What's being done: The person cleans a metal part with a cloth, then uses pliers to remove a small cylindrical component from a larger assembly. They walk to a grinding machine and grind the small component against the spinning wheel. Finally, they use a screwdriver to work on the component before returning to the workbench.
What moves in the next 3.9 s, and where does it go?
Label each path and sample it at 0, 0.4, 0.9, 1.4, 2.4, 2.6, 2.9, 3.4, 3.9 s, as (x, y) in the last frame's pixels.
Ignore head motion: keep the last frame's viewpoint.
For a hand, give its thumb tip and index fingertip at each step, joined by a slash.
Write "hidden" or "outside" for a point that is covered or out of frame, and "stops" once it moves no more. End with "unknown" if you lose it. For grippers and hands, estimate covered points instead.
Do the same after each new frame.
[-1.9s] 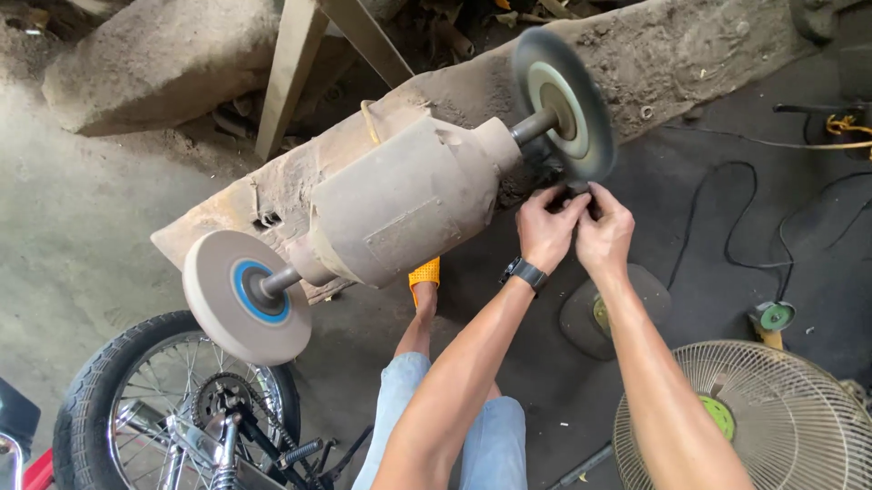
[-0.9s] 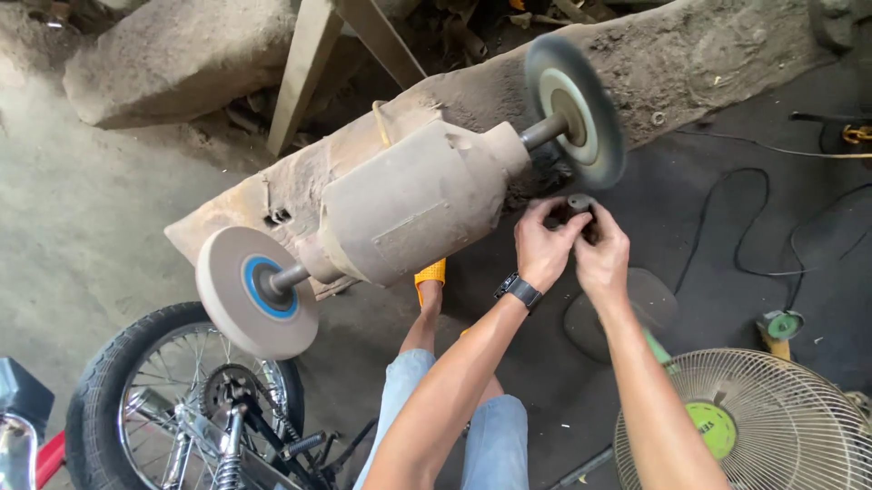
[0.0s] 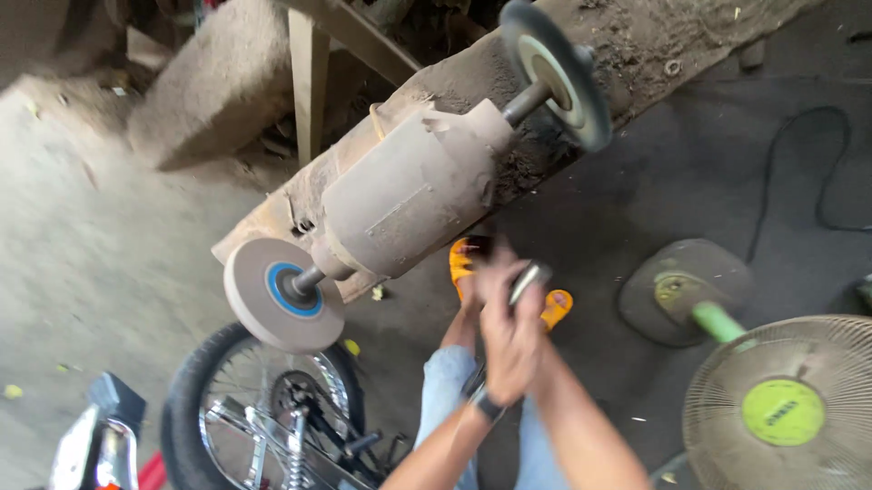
small cylindrical metal part: (527, 282) (554, 371) outside outside outside outside outside outside outside
left hand: (535, 287)/(532, 263) (558, 393)/(566, 355) outside outside outside outside outside outside outside
right hand: (454, 268)/(454, 248) (532, 352)/(524, 332) outside outside outside outside outside outside outside

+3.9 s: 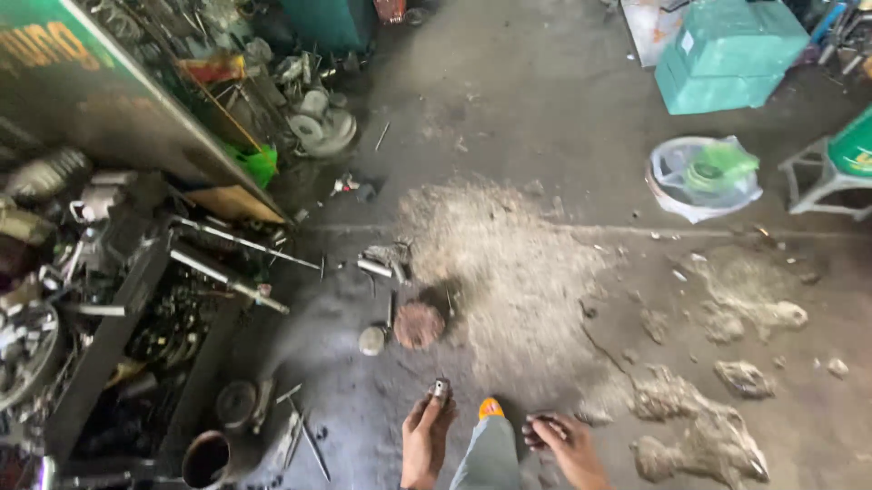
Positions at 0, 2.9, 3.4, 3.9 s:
small cylindrical metal part: (441, 391) hidden hidden (363, 90)
right hand: (539, 425)/(529, 422) outside unknown

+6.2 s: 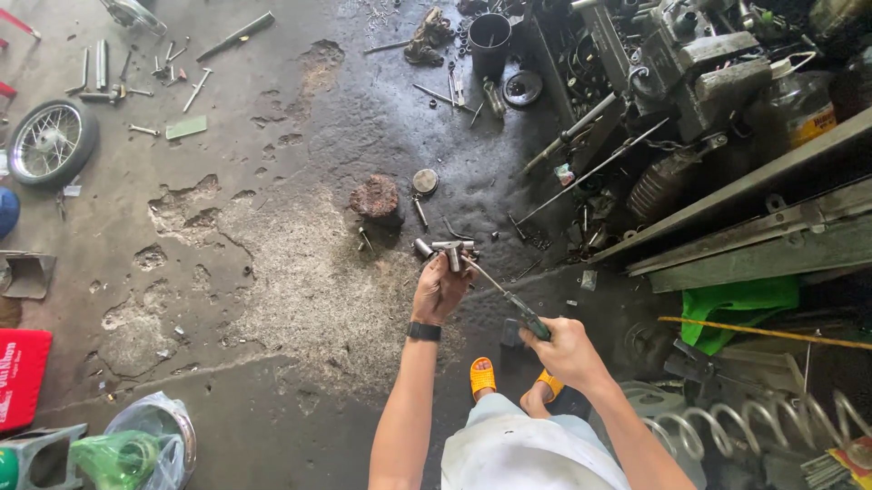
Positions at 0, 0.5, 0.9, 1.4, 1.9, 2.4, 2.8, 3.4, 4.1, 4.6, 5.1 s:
small cylindrical metal part: (454, 259) (451, 262) (451, 260) (449, 259) (449, 251) (458, 241) (462, 241) (465, 250) (474, 254) stops
green air blow gun with coiled hose: (527, 316) (521, 318) (518, 316) (514, 312) (516, 306) (535, 307) (550, 316) (539, 322) stops
left hand: (441, 251)/(455, 249) (440, 255)/(452, 252) (440, 258)/(456, 246) (438, 256)/(454, 243) (438, 248)/(455, 237) (443, 240)/(453, 235) (461, 251)/(462, 237) (468, 261)/(462, 241) (478, 262)/(475, 246) stops

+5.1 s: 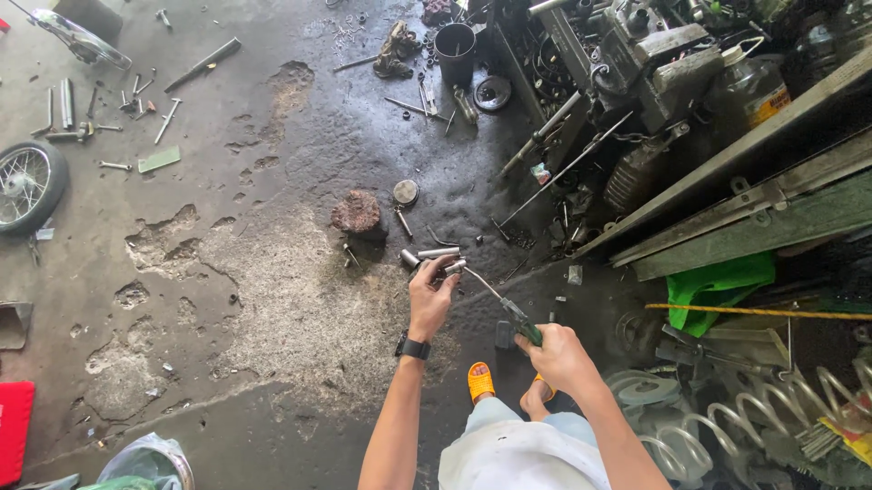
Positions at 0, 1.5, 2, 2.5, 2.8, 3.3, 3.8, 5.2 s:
green air blow gun with coiled hose: (522, 321) (535, 324) (535, 327) (528, 331) (527, 331) (528, 330) (527, 332) (536, 334)
left hand: (460, 275)/(455, 255) (452, 279)/(455, 264) (435, 272)/(445, 266) (438, 268)/(449, 260) (442, 271)/(452, 260) (440, 273)/(452, 260) (441, 272)/(453, 260) (435, 263)/(446, 250)
right hand: (523, 343)/(531, 360) (529, 346)/(533, 340) (528, 348)/(532, 339) (523, 353)/(528, 360) (522, 352)/(530, 366) (522, 352)/(530, 364) (521, 353)/(529, 363) (529, 358)/(525, 350)

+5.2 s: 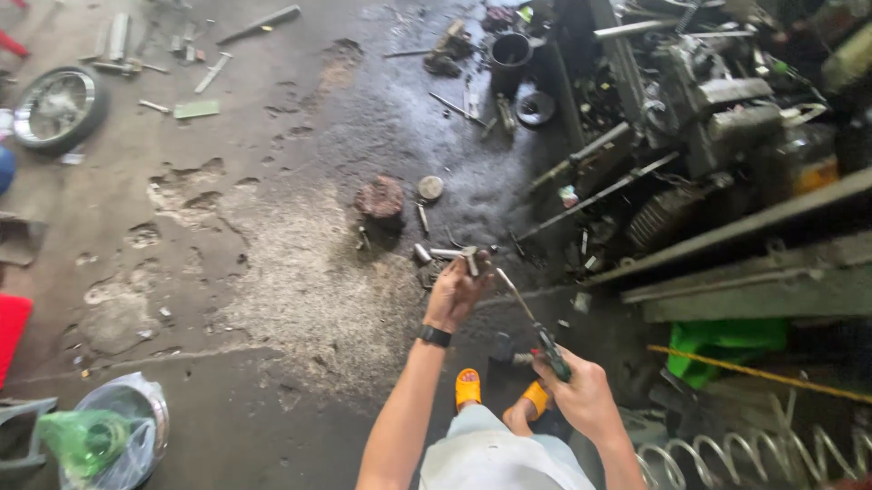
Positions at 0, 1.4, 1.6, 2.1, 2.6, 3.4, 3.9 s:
small cylindrical metal part: (473, 261) (478, 275) (478, 275) (477, 272) (478, 270) (486, 264) (491, 266)
left hand: (462, 261)/(474, 251) (469, 270)/(488, 264) (469, 271)/(487, 264) (468, 267)/(481, 261) (474, 271)/(481, 261) (490, 274)/(487, 257) (494, 276)/(493, 255)
right hand: (540, 372)/(537, 364) (535, 371)/(536, 384) (535, 372)/(538, 386) (531, 375)/(531, 380) (541, 372)/(541, 369) (534, 355)/(537, 363) (536, 355)/(543, 374)

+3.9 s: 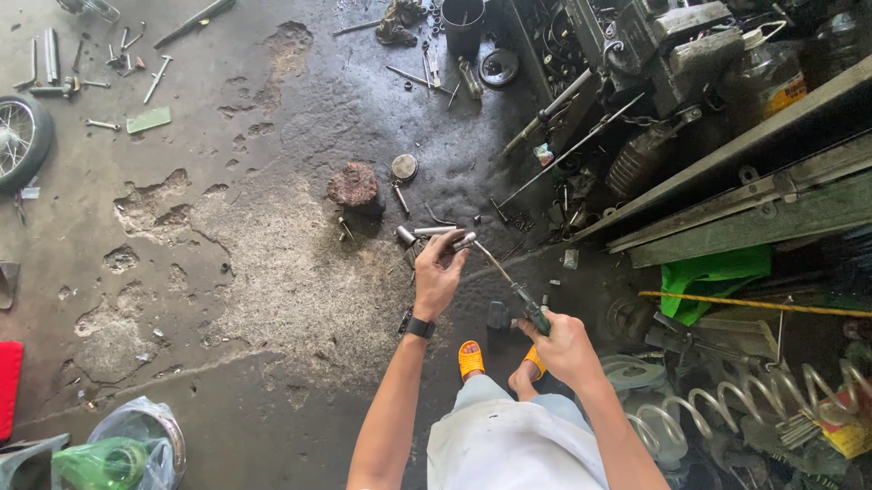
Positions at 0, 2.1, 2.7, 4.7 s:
small cylindrical metal part: (463, 241) (464, 231) (719, 365) outside
green air blow gun with coiled hose: (533, 310) outside hidden hidden
left hand: (468, 251)/(464, 230) (469, 246)/(463, 230) (701, 375)/(726, 360) outside
right hand: (519, 324)/(529, 341) outside (688, 412)/(693, 396) outside

